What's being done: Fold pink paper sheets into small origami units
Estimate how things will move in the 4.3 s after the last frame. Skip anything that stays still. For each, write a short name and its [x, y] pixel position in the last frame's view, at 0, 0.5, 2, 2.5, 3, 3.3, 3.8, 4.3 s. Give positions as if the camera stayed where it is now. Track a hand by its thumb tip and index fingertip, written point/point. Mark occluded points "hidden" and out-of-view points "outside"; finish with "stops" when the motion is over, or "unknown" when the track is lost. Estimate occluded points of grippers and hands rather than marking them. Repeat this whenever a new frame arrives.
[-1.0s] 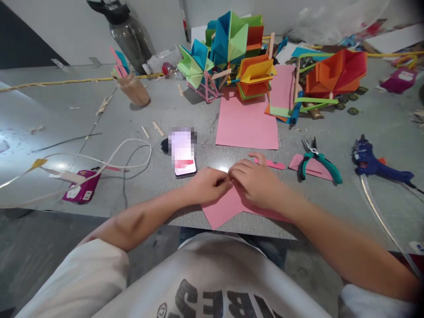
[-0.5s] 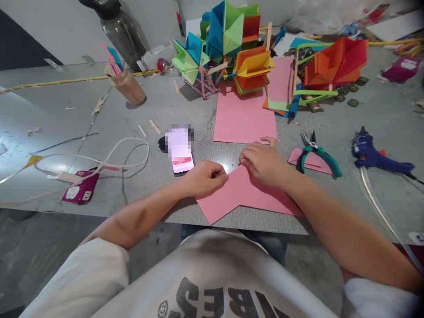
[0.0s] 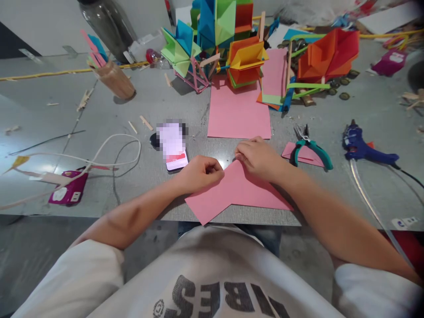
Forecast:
pink paper sheet with diagonal crease: [235, 188] [229, 196] [260, 177] [263, 167] [241, 161] [222, 173] [221, 165] [225, 192]
left hand: [222, 176]/[220, 179] [222, 178]/[219, 182] [215, 173]/[208, 174] [201, 156]/[189, 159] [224, 196]/[229, 144] [221, 164]/[226, 153] [215, 169]/[220, 167] [228, 221]/[233, 206]
right hand: [236, 153]/[237, 160] [227, 172]/[231, 176] [263, 145]/[273, 147] [279, 133]/[290, 134] [244, 156]/[249, 158] [228, 177]/[219, 160] [244, 149]/[244, 151] [235, 165]/[231, 170]

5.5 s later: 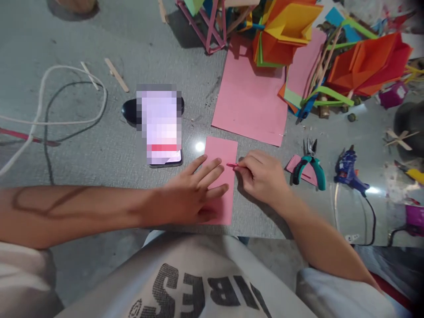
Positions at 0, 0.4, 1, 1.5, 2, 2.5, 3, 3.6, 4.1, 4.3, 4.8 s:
pink paper sheet with diagonal crease: [217, 184] [218, 182] [216, 185] [213, 187] [212, 185] [211, 186] stops
small flat pink folding knife: [235, 166] [240, 147] [236, 170] [233, 204] [233, 233] [253, 201] [257, 201] stops
left hand: [213, 214]/[227, 188] [212, 210]/[227, 187] [217, 211]/[226, 165] [216, 211]/[223, 164] [216, 212]/[227, 163] [215, 215]/[229, 168] [219, 223]/[231, 170] [219, 222]/[233, 175] unknown
right hand: [239, 164]/[239, 172] [240, 146]/[243, 156] [242, 167]/[236, 170] [235, 201]/[231, 203] [241, 224]/[236, 229] [253, 203]/[249, 197] [228, 229]/[223, 223] [216, 238]/[213, 219] [220, 235]/[218, 225] [214, 242]/[221, 216] [214, 237]/[225, 209]

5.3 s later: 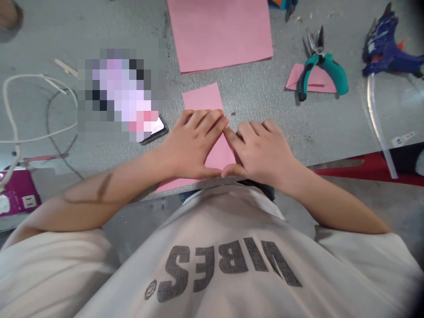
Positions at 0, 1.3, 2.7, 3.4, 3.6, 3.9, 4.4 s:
small flat pink folding knife: hidden [256, 134] [238, 152] [234, 155] [237, 162] [247, 171] [234, 172]
left hand: [229, 175]/[230, 120] [225, 165]/[231, 115] [230, 173]/[223, 105] [228, 167]/[223, 105] [224, 166]/[218, 106] stops
right hand: [216, 166]/[221, 130] [255, 136]/[256, 131] [242, 150]/[244, 155] [236, 150]/[234, 152] [242, 158]/[239, 161] [249, 167]/[248, 169] [240, 172]/[238, 178]

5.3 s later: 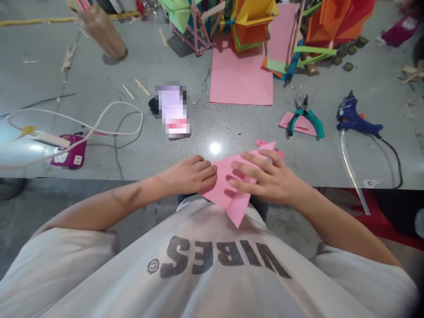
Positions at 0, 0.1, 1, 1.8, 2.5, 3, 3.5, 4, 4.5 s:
pink paper sheet with diagonal crease: [233, 183] [234, 185] [230, 155] [235, 159] stops
left hand: [207, 176]/[211, 177] [208, 187]/[212, 178] [197, 140]/[200, 137] [225, 160]/[232, 150] [226, 161]/[228, 151] [226, 160]/[228, 149] [226, 160]/[228, 150] [226, 161]/[228, 151] [227, 161]/[231, 148]
right hand: [245, 179]/[235, 184] [246, 184]/[242, 189] [243, 141]/[246, 114] [238, 131]/[240, 135] [237, 128]/[241, 135] [238, 131]/[237, 134] [233, 131]/[233, 137] [235, 131]/[233, 136] [242, 129]/[242, 134]

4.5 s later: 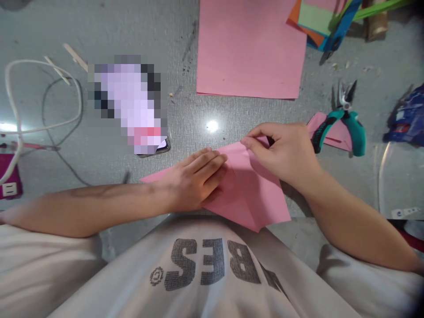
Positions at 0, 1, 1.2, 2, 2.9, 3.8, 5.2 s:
pink paper sheet with diagonal crease: [233, 184] [229, 174] [229, 171] [223, 157] [205, 165] [194, 166] [193, 163]
pink paper strip: hidden hidden hidden hidden [246, 137] [244, 136] outside
left hand: [222, 187]/[228, 169] [218, 182]/[224, 164] [222, 191]/[224, 166] [220, 183]/[224, 180] [221, 189]/[236, 181] [216, 220]/[242, 196] [216, 216]/[246, 201]
right hand: [246, 140]/[244, 147] [252, 136]/[262, 149] [252, 138]/[261, 149] [256, 140]/[265, 147] [259, 146]/[267, 152] [257, 155]/[276, 160] outside

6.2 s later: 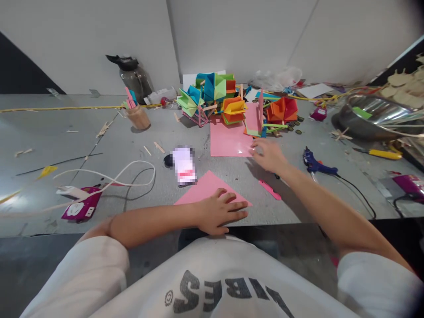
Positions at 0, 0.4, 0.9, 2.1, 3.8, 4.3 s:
pink paper sheet with diagonal crease: [209, 191] [207, 200] [224, 214] [235, 170] [232, 165] [243, 165]
left hand: [228, 230]/[247, 216] [223, 225]/[225, 217] [208, 226]/[210, 214] [224, 179]/[212, 160] [213, 165]/[199, 151] [217, 174]/[216, 163]
right hand: [249, 151]/[246, 149] [239, 225]/[229, 207] [249, 123]/[253, 111] [241, 171]/[247, 175] [244, 165]/[260, 163] [262, 157]/[258, 155]

